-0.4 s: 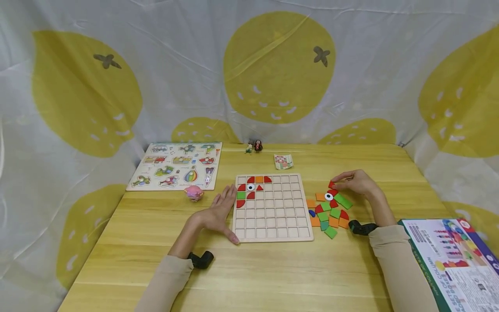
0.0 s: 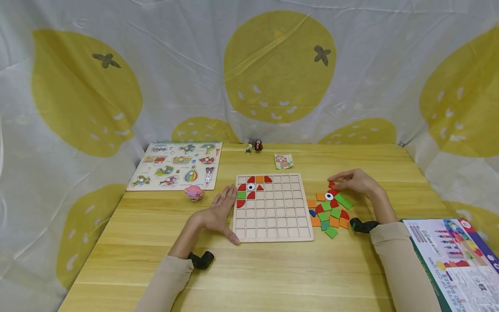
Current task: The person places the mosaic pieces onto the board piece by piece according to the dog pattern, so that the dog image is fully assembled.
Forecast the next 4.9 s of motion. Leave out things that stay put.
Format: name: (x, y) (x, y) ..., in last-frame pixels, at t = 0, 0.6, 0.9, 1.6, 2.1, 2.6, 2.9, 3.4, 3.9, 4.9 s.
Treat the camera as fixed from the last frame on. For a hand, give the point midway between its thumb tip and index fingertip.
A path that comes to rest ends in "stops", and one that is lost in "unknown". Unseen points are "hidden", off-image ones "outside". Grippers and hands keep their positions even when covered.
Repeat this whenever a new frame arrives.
red quarter-circle tile: (332, 185) (340, 186) (340, 184) (311, 183) (252, 202) stops
right hand: (328, 183) (335, 184) (334, 186) (307, 186) (248, 205) (247, 206) (247, 205) (250, 203) (318, 189) (322, 194)

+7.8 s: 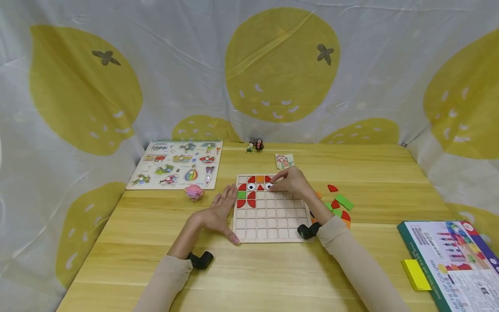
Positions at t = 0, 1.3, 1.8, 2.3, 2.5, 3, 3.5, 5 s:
red quarter-circle tile: (332, 188) (328, 187) (327, 186) (303, 185) (276, 193) (269, 195) stops
red quarter-circle tile: (320, 209) (320, 209) (320, 209) (320, 209) hidden hidden hidden (324, 195)
right hand: (268, 185) (322, 187) (321, 188) (296, 188) (270, 194) (264, 196) (272, 192) (321, 198)

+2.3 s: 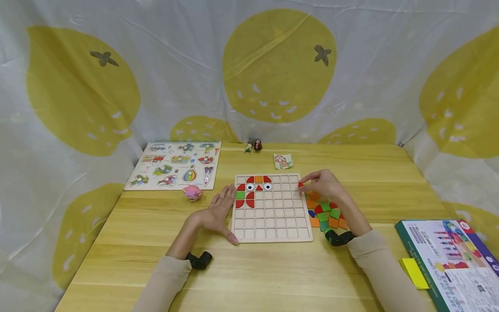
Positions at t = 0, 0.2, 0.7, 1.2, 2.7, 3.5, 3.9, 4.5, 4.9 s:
red quarter-circle tile: (301, 185) (274, 193) (267, 195) stops
red quarter-circle tile: (319, 209) hidden hidden hidden (322, 195) (321, 191) (276, 199) (268, 202) (269, 203)
right hand: (295, 188) (269, 194) (262, 196) (271, 192) (319, 197) (314, 195) (272, 201) (262, 204) (270, 197)

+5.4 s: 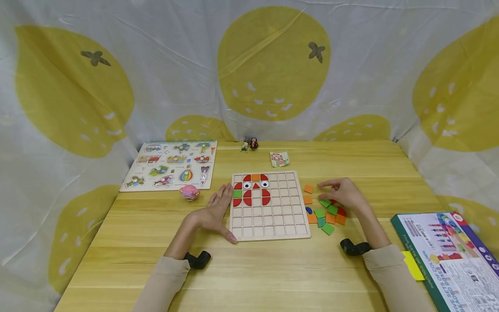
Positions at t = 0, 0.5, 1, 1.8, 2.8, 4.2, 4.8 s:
orange square tile: (309, 189) (307, 187) (258, 200) stops
green square tile: (325, 203) (325, 203) (325, 203) hidden (323, 200) (312, 196) (260, 211)
right hand: (313, 193) (300, 190) (254, 202) (286, 191) (312, 203) (304, 198) (254, 213)

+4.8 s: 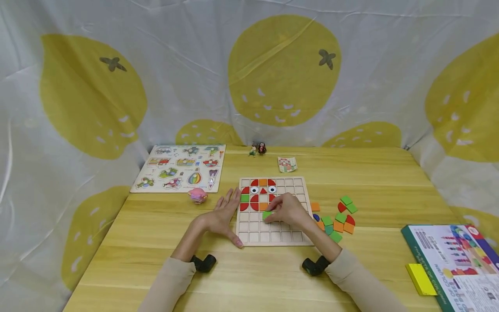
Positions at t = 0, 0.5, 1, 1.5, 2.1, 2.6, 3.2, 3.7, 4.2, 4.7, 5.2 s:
green square tile: (346, 200) (346, 200) (346, 199) (345, 198) (326, 193) (266, 224) stops
green square tile: (352, 208) (352, 208) (352, 208) (352, 208) (352, 208) (352, 208) (352, 208) (351, 208) (351, 208) (343, 199) (270, 232)
right hand: (261, 218) (260, 218) (312, 205) (341, 198) (321, 198) (262, 227) (263, 224) (337, 203) (346, 209) (340, 203) (268, 234)

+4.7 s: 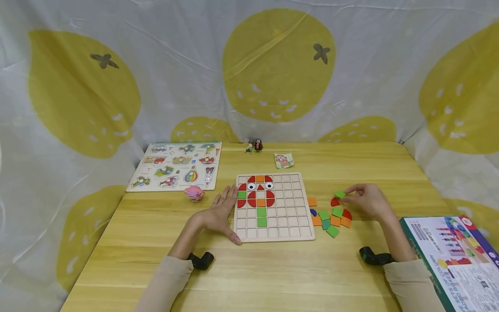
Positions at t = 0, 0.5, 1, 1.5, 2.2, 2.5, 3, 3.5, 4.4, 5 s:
green square tile: (340, 194) (267, 228) (262, 233) stops
orange square tile: (312, 201) (312, 201) (312, 201) (312, 201) (312, 201) (313, 202) (284, 206) (273, 211) stops
right hand: (336, 198) (265, 231) (259, 235) (292, 207) (316, 202) (311, 204) (282, 208) (270, 213) (319, 204) (331, 218)

